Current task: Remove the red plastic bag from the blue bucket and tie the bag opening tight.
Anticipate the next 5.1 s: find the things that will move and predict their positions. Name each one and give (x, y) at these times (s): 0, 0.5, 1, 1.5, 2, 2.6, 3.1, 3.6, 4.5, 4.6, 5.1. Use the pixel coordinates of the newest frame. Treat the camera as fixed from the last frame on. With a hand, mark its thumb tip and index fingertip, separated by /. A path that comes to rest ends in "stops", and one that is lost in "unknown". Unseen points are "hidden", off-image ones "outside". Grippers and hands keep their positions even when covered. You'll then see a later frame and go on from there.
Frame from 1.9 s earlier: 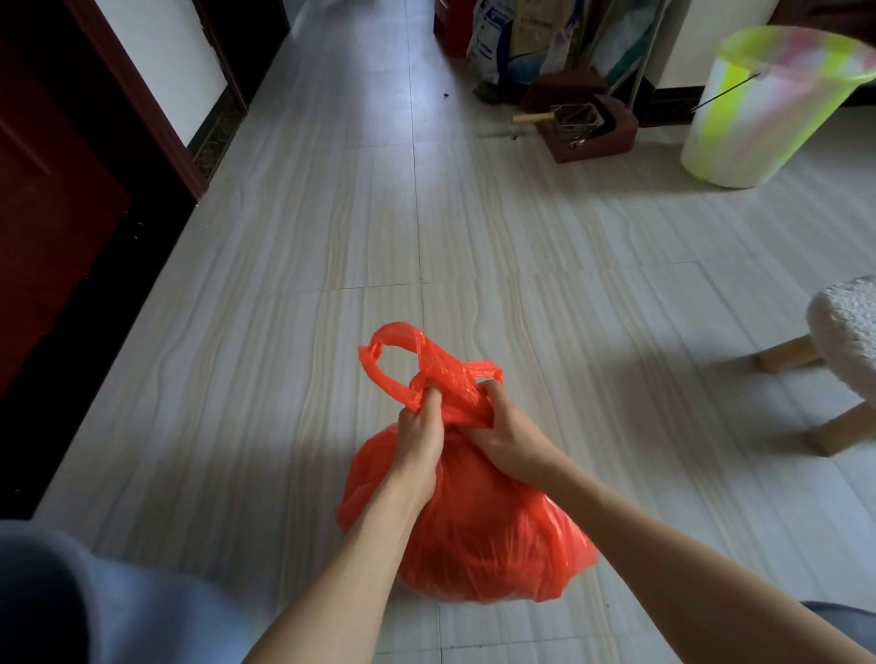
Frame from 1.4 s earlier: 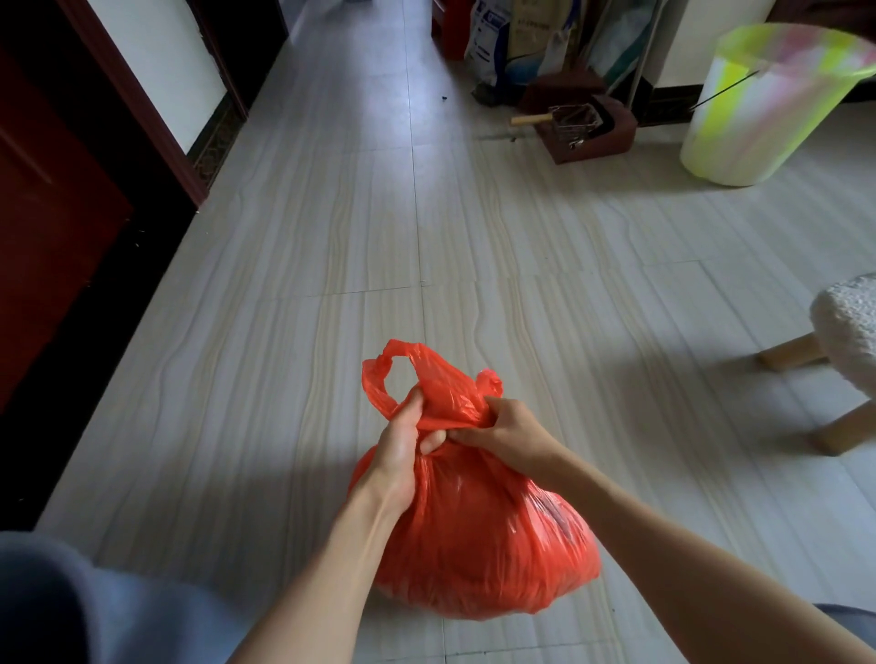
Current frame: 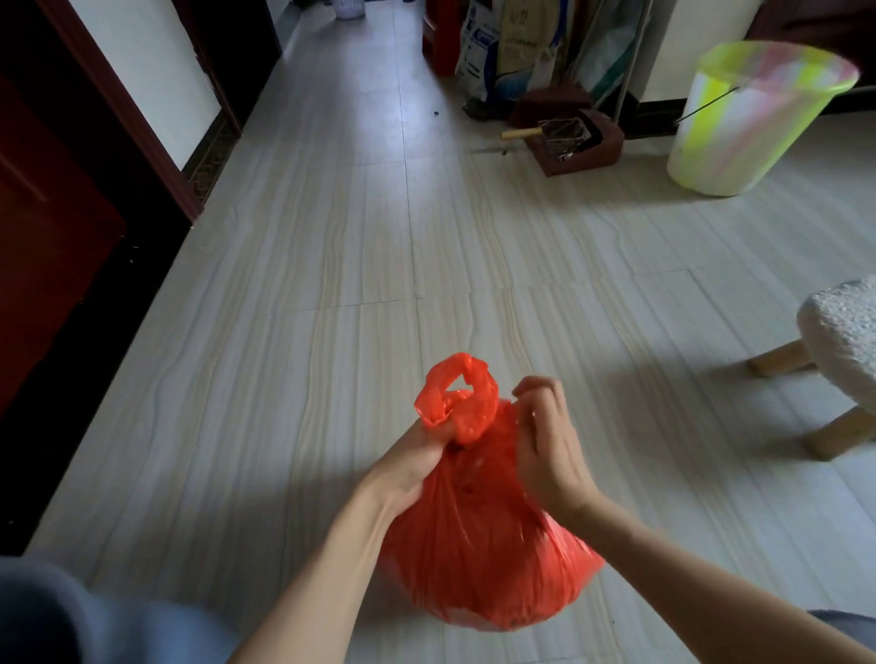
red plastic trash bag: (487, 534) (489, 534) (494, 533) (492, 527) (481, 511) (481, 522) (483, 519) (484, 517) (483, 525) (481, 533) (492, 527)
left hand: (486, 416)/(493, 416) (462, 446)/(484, 415) (485, 437)/(490, 439) (452, 397)/(460, 412) (381, 417)/(381, 405) (318, 493)/(325, 495) (352, 433)/(403, 467) (455, 510)/(441, 478) (502, 423)/(490, 436) (493, 427)/(489, 457) (480, 409)/(500, 461)
right hand: (525, 412)/(512, 414) (494, 413)/(474, 419) (507, 397)/(502, 409) (519, 400)/(501, 415) (543, 396)/(548, 391) (605, 438)/(612, 431) (537, 394)/(540, 363) (539, 421)/(542, 407) (547, 363)/(553, 346) (552, 366)/(551, 322) (517, 363)/(505, 347)

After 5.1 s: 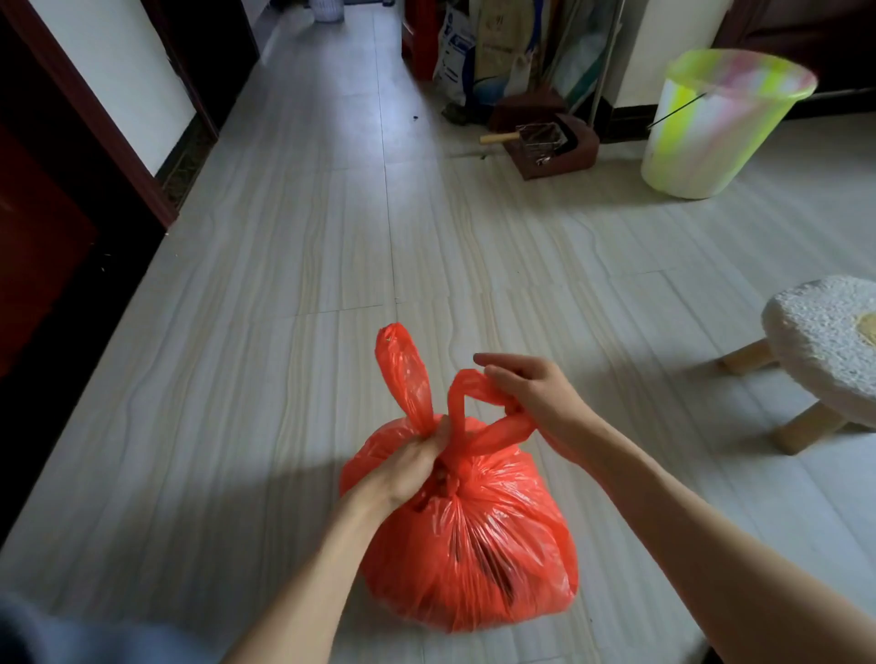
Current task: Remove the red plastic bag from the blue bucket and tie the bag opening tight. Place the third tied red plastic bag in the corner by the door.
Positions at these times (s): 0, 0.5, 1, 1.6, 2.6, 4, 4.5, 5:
red plastic trash bag: (463, 531) (460, 505) (454, 497) (436, 520) (438, 524) (454, 496) outside hidden
left hand: (451, 413)/(471, 465) (465, 446)/(468, 439) (419, 469)/(449, 463) (412, 453)/(429, 439) (403, 423)/(401, 454) (392, 441)/(367, 446) outside unknown
right hand: (487, 367)/(476, 351) (483, 514)/(488, 531) (488, 428)/(463, 420) (453, 478)/(455, 501) (419, 447)/(433, 453) (444, 478)/(435, 478) outside unknown

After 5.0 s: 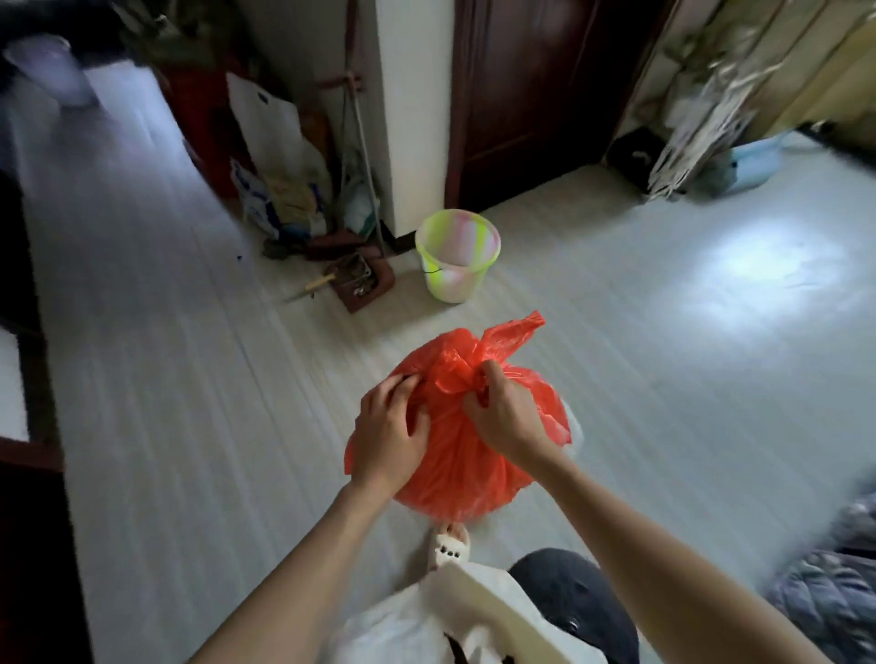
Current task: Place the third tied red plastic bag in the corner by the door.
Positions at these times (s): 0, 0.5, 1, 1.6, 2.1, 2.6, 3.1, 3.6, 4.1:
red plastic trash bag: (458, 427) (638, 233) (829, 129) outside outside outside outside outside outside
left hand: (423, 408)/(417, 378) (628, 191)/(618, 192) (829, 104)/(839, 99) outside outside outside outside outside outside
right hand: (470, 396)/(478, 385) (665, 199)/(677, 197) outside outside outside outside outside outside outside

